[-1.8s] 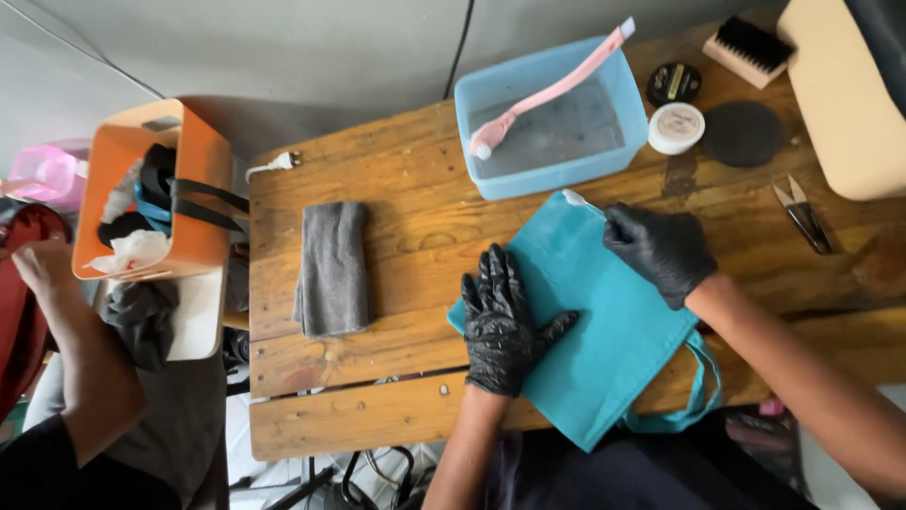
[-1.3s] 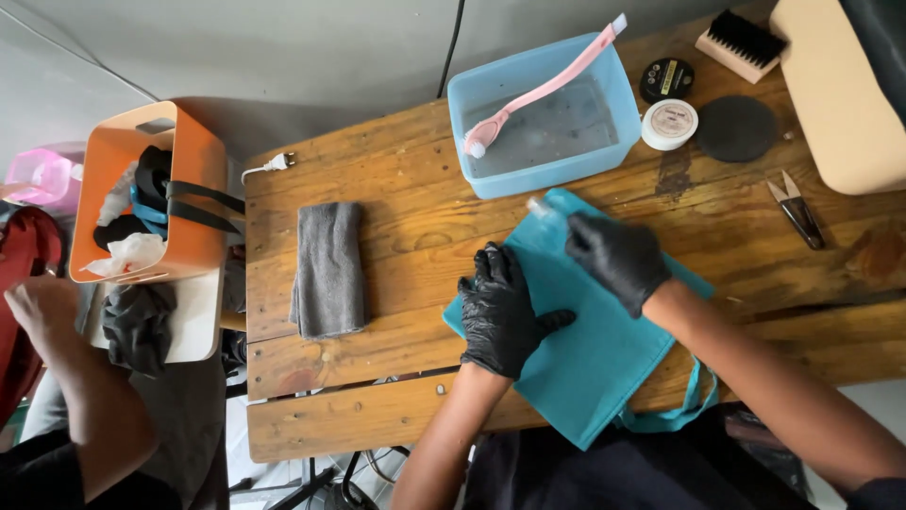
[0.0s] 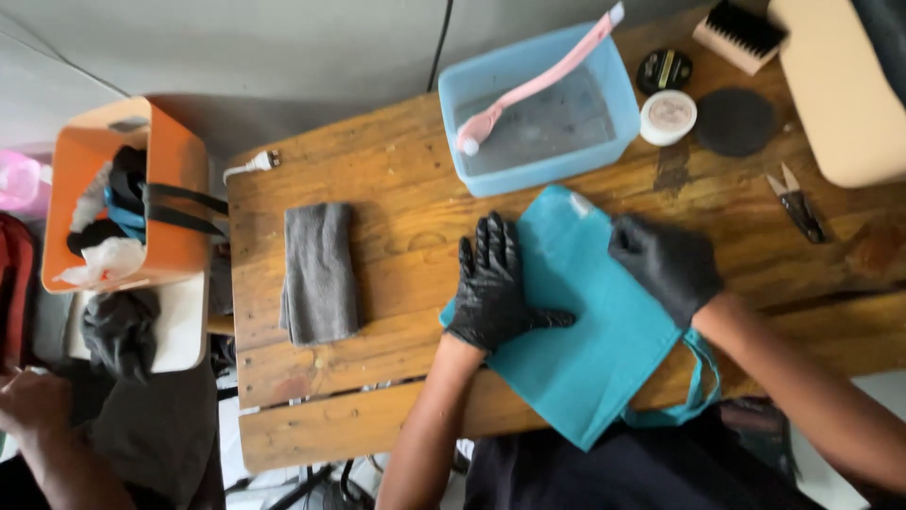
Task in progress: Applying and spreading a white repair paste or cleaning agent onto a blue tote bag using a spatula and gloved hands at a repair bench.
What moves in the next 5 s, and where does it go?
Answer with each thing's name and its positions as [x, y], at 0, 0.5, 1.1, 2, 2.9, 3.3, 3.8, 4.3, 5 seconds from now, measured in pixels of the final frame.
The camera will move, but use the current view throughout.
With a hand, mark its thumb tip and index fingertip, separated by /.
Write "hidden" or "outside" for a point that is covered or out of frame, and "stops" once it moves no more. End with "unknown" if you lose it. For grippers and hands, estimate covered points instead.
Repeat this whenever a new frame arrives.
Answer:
teal tote bag: [580, 323] [580, 323] [590, 319] [607, 330] stops
small clear toothbrush: [597, 218] [617, 229] [548, 148] [569, 120] [611, 230] [586, 232] [557, 220] [572, 240] [552, 255]
left hand: [561, 322]/[508, 223] [569, 321]/[499, 223] [567, 282]/[511, 218] [498, 265]/[495, 256] [537, 221]/[527, 218] [530, 219]/[534, 214] [530, 252]/[505, 243] [530, 252]/[504, 242] [521, 287]/[493, 256]
right hand: [613, 247]/[615, 231] [638, 253]/[641, 260] [572, 189]/[578, 171] [593, 122]/[588, 109] [644, 246]/[627, 227] [615, 252]/[598, 227] [579, 236]/[574, 216] [599, 255]/[588, 234] [574, 257]/[562, 237]

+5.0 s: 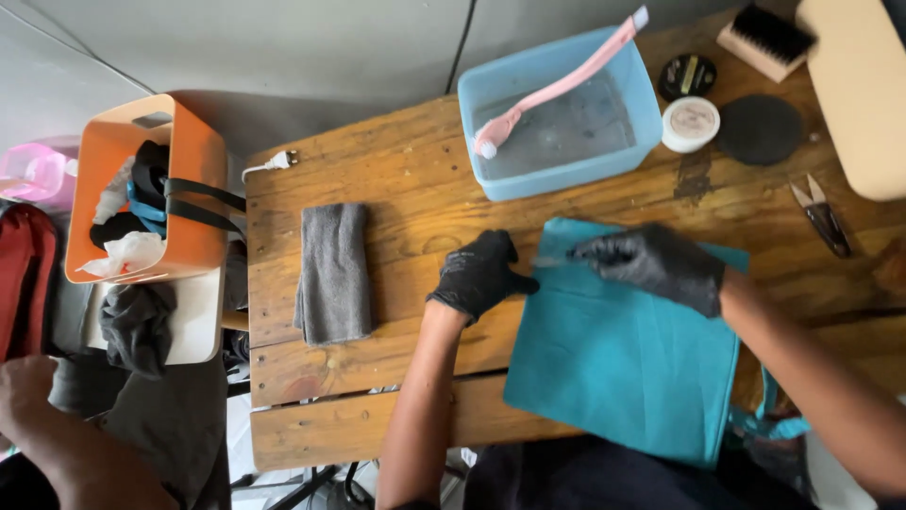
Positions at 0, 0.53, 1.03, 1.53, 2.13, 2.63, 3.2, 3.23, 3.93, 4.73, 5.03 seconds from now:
small clear toothbrush: [569, 259] [573, 249] [578, 244] [590, 227] [595, 281] [624, 252] [620, 244] [618, 263] [617, 263] [586, 235] [599, 231]
left hand: [536, 291]/[508, 259] [533, 306]/[506, 262] [532, 308]/[506, 260] [531, 306]/[505, 260] [530, 306]/[506, 261] [531, 300]/[508, 256] [532, 302]/[508, 259] [532, 302]/[509, 258] [531, 303]/[509, 259] [544, 261]/[530, 235] [545, 262]/[530, 236]
right hand: [591, 262]/[579, 242] [589, 266]/[577, 247] [593, 264]/[584, 240] [616, 249]/[612, 231] [629, 290]/[606, 272] [660, 269]/[634, 249] [652, 264]/[635, 247] [650, 273]/[629, 257] [653, 276]/[632, 256] [608, 272]/[599, 248] [616, 268]/[606, 245]

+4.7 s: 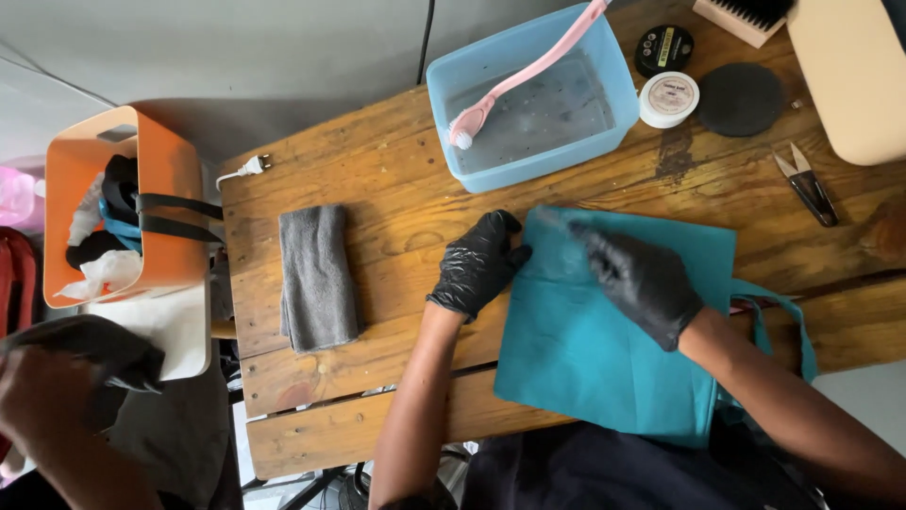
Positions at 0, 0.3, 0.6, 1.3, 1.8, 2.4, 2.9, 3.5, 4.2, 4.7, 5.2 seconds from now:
teal tote bag: [617, 323] [617, 323] [616, 326] [616, 321] [613, 324] [614, 326] [612, 328] [606, 301] stops
small clear toothbrush: [566, 225] [580, 220] [598, 212] [574, 219] [611, 219] [608, 273] [611, 257] [589, 248] [586, 266] [564, 231] [560, 207]
left hand: [527, 253]/[512, 228] [528, 254]/[512, 229] [527, 255]/[512, 230] [529, 252]/[527, 212] [530, 253]/[532, 207] [535, 256]/[533, 209] [536, 227]/[525, 210] [531, 269]/[489, 198] [528, 300]/[491, 213] stops
right hand: [591, 262]/[581, 238] [599, 257]/[587, 234] [623, 247]/[617, 227] [612, 259]/[589, 227] [635, 244]/[627, 220] [645, 290]/[629, 263] [650, 271]/[626, 251] [614, 254]/[603, 241] [615, 262]/[604, 262] [601, 242]/[577, 231] [593, 212]/[576, 213]

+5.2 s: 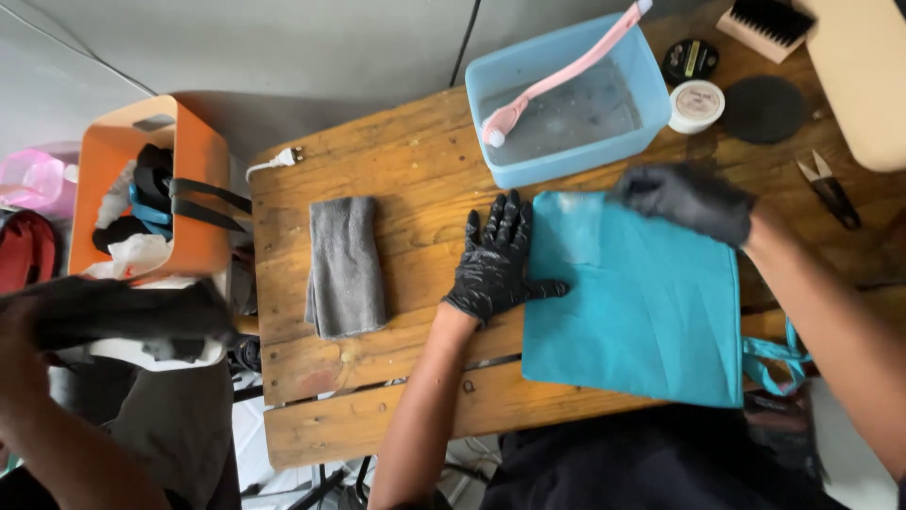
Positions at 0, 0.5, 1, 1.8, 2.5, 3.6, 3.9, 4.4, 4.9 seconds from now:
small clear toothbrush: [596, 200] [581, 206] [576, 224] [576, 232] [592, 257] [583, 120] [600, 104] [625, 232] [622, 197]
left hand: [561, 291]/[526, 204] [561, 291]/[507, 202] [560, 296]/[499, 206] [559, 299]/[501, 206] [561, 293]/[495, 201] [562, 299]/[517, 209] [562, 293]/[518, 207] [563, 291]/[529, 205] [563, 295]/[534, 210]
right hand: [629, 204]/[611, 207] [604, 212]/[600, 212] [596, 237]/[582, 222] [589, 241]/[580, 230] [629, 257]/[621, 260] [598, 124]/[606, 121] [631, 99]/[621, 97] [656, 232]/[636, 227] [654, 203]/[637, 195]

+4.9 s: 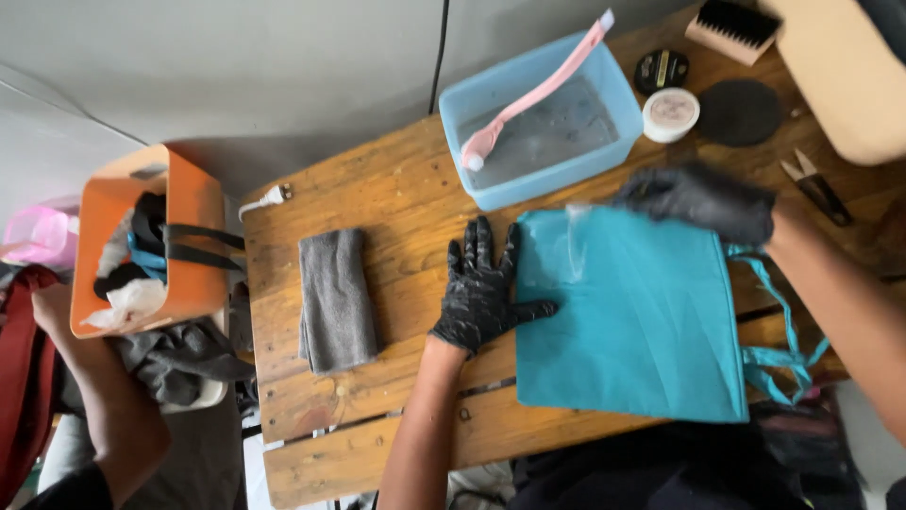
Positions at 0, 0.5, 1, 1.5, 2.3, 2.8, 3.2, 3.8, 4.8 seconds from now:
small clear toothbrush: [600, 208] [590, 221] [585, 248] [577, 272] [555, 216] [546, 234] [572, 263] [554, 136] [623, 184]
folded grey cloth: [337, 299] [337, 299] [337, 299] [337, 299] [337, 299] [337, 299] [337, 299] [342, 288] [443, 287]
left hand: [551, 311]/[514, 228] [550, 308]/[513, 226] [551, 309]/[512, 226] [551, 310]/[512, 228] [551, 309]/[509, 226] [553, 310]/[500, 228] [545, 306]/[493, 225] [356, 282]/[314, 259] [501, 283]/[507, 243]
right hand: [632, 212]/[615, 205] [625, 191]/[601, 214] [613, 246]/[587, 243] [602, 263]/[591, 264] [578, 220]/[565, 213] [566, 236]/[550, 220] [610, 263]/[590, 256] [573, 137]/[580, 133] [643, 211]/[621, 211]

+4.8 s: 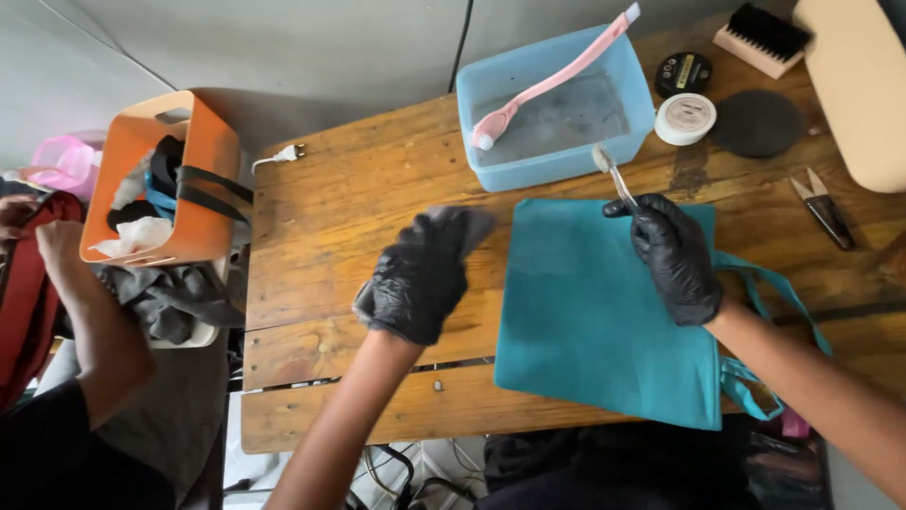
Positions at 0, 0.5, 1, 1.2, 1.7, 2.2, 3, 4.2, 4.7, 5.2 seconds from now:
small clear toothbrush: [617, 178] [613, 184] [649, 196] [638, 205] [615, 215] [583, 258] [583, 224] [552, 259] [534, 255] [531, 195]
folded grey cloth: [429, 259] [448, 269] [559, 220] [583, 213] [392, 261] [387, 272] stops
left hand: [485, 262]/[496, 223] [467, 259]/[470, 215] [582, 219]/[607, 172] [610, 199]/[611, 167] [419, 254]/[394, 210] [529, 316]/[495, 221] [530, 316]/[493, 218] [533, 319]/[496, 209] [531, 317]/[477, 209] [533, 317]/[491, 209]
right hand: [633, 207]/[613, 206] [635, 211]/[617, 222] [677, 232]/[664, 234] [665, 242]/[663, 235] [652, 241]/[635, 221] [626, 271]/[598, 249] [609, 236]/[603, 235] [577, 261]/[567, 259] [556, 251]/[547, 250] [557, 203]/[557, 203]

